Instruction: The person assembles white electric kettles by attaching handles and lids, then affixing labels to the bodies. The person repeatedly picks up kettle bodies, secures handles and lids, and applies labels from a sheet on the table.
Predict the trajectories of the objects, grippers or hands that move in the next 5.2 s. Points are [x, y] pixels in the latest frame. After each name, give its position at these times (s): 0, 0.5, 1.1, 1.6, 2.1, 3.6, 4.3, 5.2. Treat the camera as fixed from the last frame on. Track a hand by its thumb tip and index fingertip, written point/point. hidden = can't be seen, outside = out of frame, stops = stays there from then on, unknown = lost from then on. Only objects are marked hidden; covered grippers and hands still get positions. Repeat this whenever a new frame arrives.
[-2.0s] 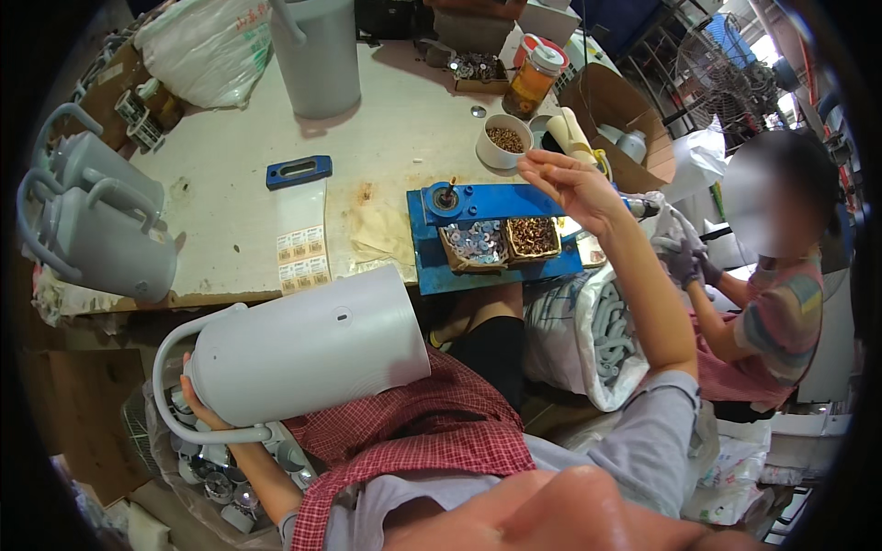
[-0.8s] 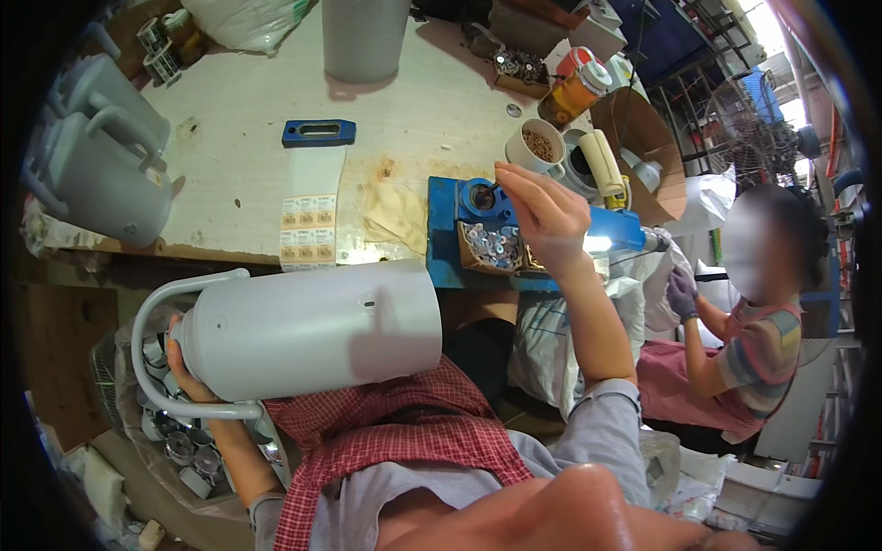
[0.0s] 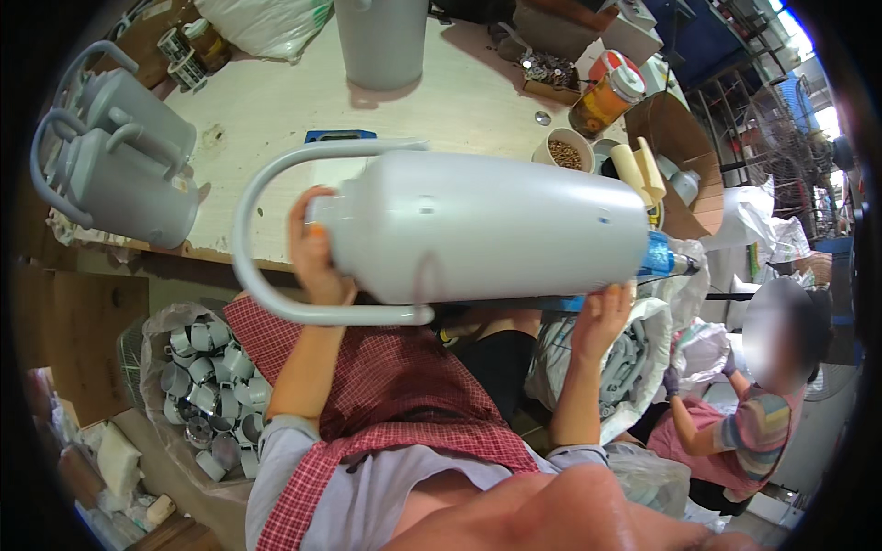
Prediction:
white kettle body with carry loop: [489, 227] [546, 228] [544, 232] [538, 230] [504, 222] [524, 231] stops
curved white side handle: hidden hidden hidden hidden [647, 343] [582, 204] [551, 202] [547, 207]
left hand: [306, 227]/[314, 191] [403, 216]/[400, 187] [407, 218]/[403, 188] [364, 212]/[357, 191] [342, 195]/[366, 190] [462, 257]/[447, 218] stops
right hand: [608, 286]/[609, 270] [643, 292]/[641, 279] [648, 291]/[647, 282] [611, 284]/[625, 271] [640, 352]/[652, 348] [569, 175]/[580, 135] [551, 225]/[545, 182] [549, 231]/[539, 187]

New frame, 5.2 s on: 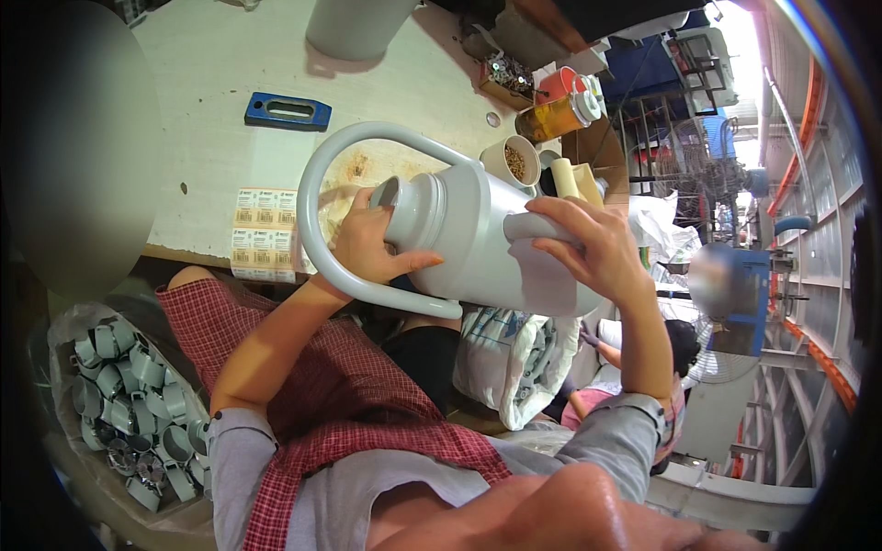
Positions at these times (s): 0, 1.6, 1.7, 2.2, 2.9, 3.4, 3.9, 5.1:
white kettle body with carry loop: [493, 241] [268, 259] [264, 262] [278, 280] [253, 266] [244, 259] [274, 261] [294, 302]
curved white side handle: [540, 227] [169, 156] [166, 161] [195, 188] [148, 173] [142, 155] [181, 152] [240, 215]
printed woven sack of handles: hidden hidden hidden hidden [667, 390] [672, 406] [597, 382] hidden
left hand: [439, 264]/[414, 215] [110, 339]/[124, 306] [110, 338]/[123, 306] [114, 342]/[137, 306] [114, 331]/[130, 297] [113, 311]/[130, 281] [130, 298]/[150, 271] [130, 334]/[159, 318]
right hand: [538, 249]/[536, 208] [525, 246]/[531, 237] [528, 244]/[534, 235] [529, 284]/[531, 274] [489, 214]/[496, 201] [632, 391]/[668, 395] [554, 372]/[571, 360] [487, 261]/[488, 256]

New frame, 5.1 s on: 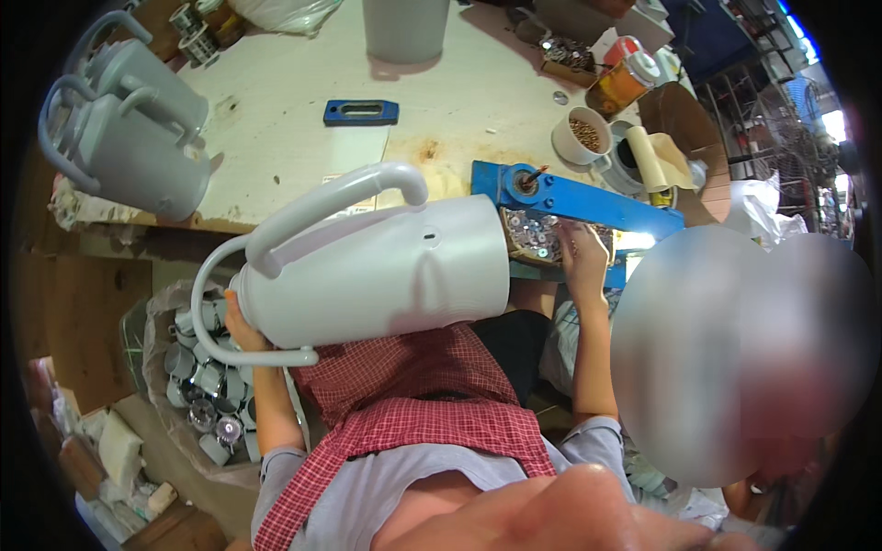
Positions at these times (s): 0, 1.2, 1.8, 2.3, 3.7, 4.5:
white kettle body with carry loop: [379, 275] [460, 200] [449, 194] [441, 206] [313, 173] [318, 334]
curved white side handle: [328, 200] [447, 136] [448, 121] [460, 130] [235, 102] [254, 259]
round white threaded base lid: hidden hidden hidden hidden [647, 507] [445, 300]
left hand: [224, 292]/[253, 283] [267, 209]/[298, 188] [266, 197]/[300, 217] [268, 188]/[302, 191] [315, 200]/[328, 190] [214, 359]/[232, 338]
right hand: [561, 232]/[562, 226] [588, 237]/[595, 226] [542, 138]/[553, 82] [549, 172]/[548, 136] [649, 503]/[659, 507] [448, 368]/[463, 291]

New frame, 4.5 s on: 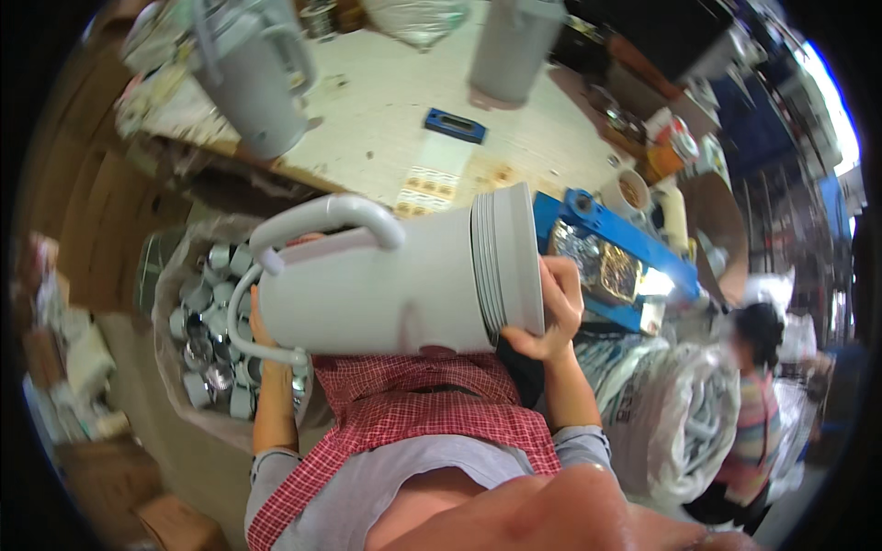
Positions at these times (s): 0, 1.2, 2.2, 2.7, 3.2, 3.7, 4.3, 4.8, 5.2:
white kettle body with carry loop: [379, 282] [353, 286] [363, 289] [316, 317] [368, 289] [380, 305] [382, 309] [382, 309] [371, 301]
curved white side handle: [325, 214] [318, 239] [326, 258] [345, 377] [408, 297] [388, 296] [404, 279] [405, 281] [431, 284]
round white threaded base lid: [513, 264] [479, 259] [483, 269] [447, 320] [441, 377] [452, 396] [444, 401] [442, 401] [431, 397]
barcode label sticker: hidden hidden hidden hidden [456, 194] [454, 194] [438, 374] [436, 370] [443, 368]
left hand: [251, 288]/[276, 277] [213, 308]/[237, 302] [233, 304]/[258, 307] [186, 315]/[202, 297] [308, 198]/[307, 206] [312, 195]/[335, 198] [322, 198]/[338, 199] [325, 196]/[342, 198] [333, 177]/[333, 185]
right hand: [497, 328]/[530, 258] [513, 231]/[472, 181] [530, 244]/[494, 193] [436, 274]/[441, 282] [456, 186]/[464, 178] [460, 188]/[460, 186] [438, 359]/[431, 324] [440, 360]/[435, 316] [445, 307]/[433, 265]

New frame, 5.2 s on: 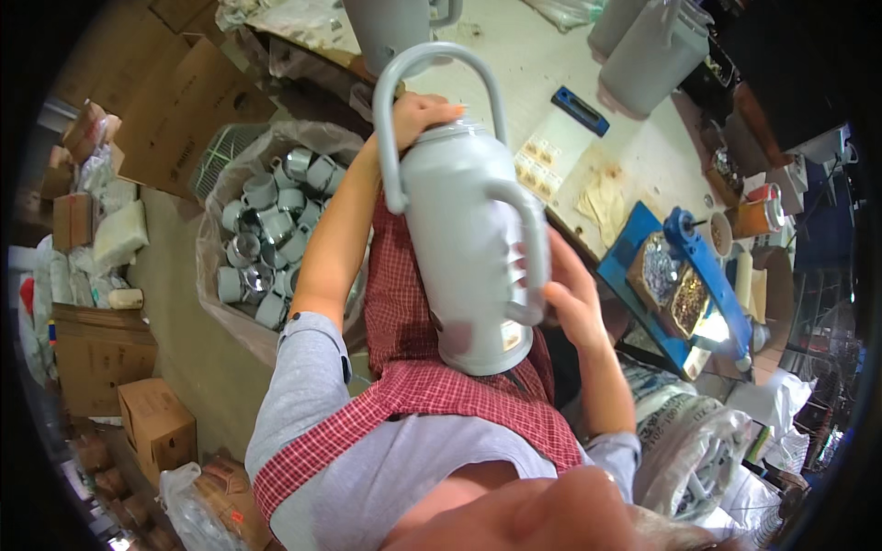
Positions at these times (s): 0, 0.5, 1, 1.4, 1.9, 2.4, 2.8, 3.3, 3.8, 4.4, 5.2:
white kettle body with carry loop: [466, 245] outside outside outside stops
curved white side handle: [531, 248] [545, 5] outside outside stops
round white threaded base lid: [488, 361] [473, 53] [455, 10] [465, 9] hidden hidden hidden hidden hidden hidden hidden
barcode label sticker: [511, 335] [516, 47] [466, 5] [477, 9] stops
white kettle body with carry loop: [655, 58] [655, 58] [655, 58] [650, 49] [485, 267] [494, 269] [510, 271] [507, 267] [502, 271] stops
left hand: [456, 114]/[451, 123] [394, 61]/[340, 39] [392, 42]/[365, 17] [404, 68]/[402, 47] [501, 124]/[531, 148] [535, 132]/[543, 156] [567, 140]/[570, 167] [551, 150]/[551, 155] [538, 160]/[533, 150] [518, 165]/[486, 164] [530, 169]/[495, 160]
right hand: [544, 274]/[538, 230] [529, 8]/[534, 20] outside outside [624, 203]/[638, 180] [672, 302]/[677, 296] [685, 309]/[687, 304] [690, 216]/[695, 221] [669, 273]/[679, 263] [713, 290]/[722, 282] [673, 301]/[679, 300]

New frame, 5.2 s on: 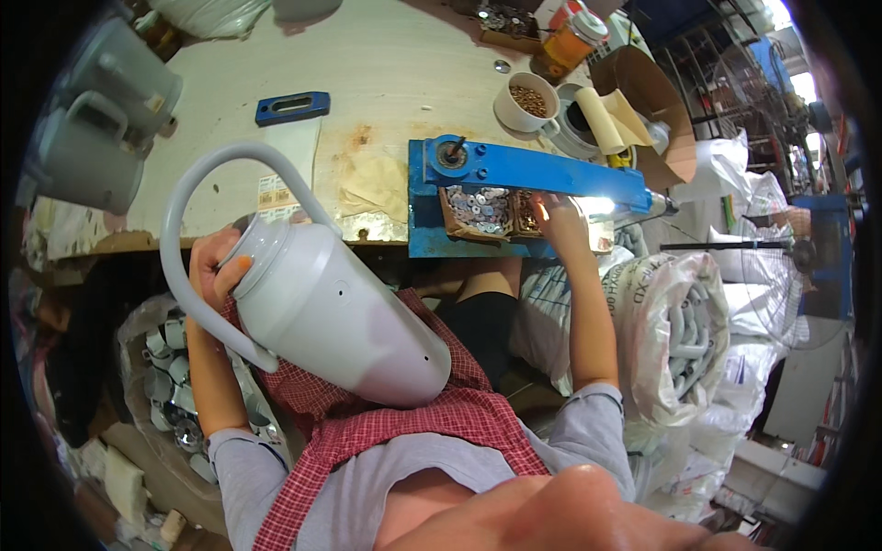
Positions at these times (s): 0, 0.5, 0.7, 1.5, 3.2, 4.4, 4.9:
white kettle body with carry loop: [342, 314] [335, 310] [331, 310] [334, 314] [509, 173] [491, 191] [474, 167]
small brass screw: hidden [465, 147] [464, 151] [485, 137] hidden hidden hidden
left hand: [247, 261]/[225, 272] [249, 263]/[230, 274] [241, 264]/[222, 274] [244, 268]/[228, 277] [347, 177]/[366, 196] [331, 193]/[353, 184] [305, 168]/[328, 164]
right hand: [532, 201]/[540, 194] [469, 138]/[477, 132] [458, 139]/[471, 140] [482, 210]/[478, 198] [610, 258]/[612, 232] [570, 248]/[568, 249] [664, 333]/[677, 329]

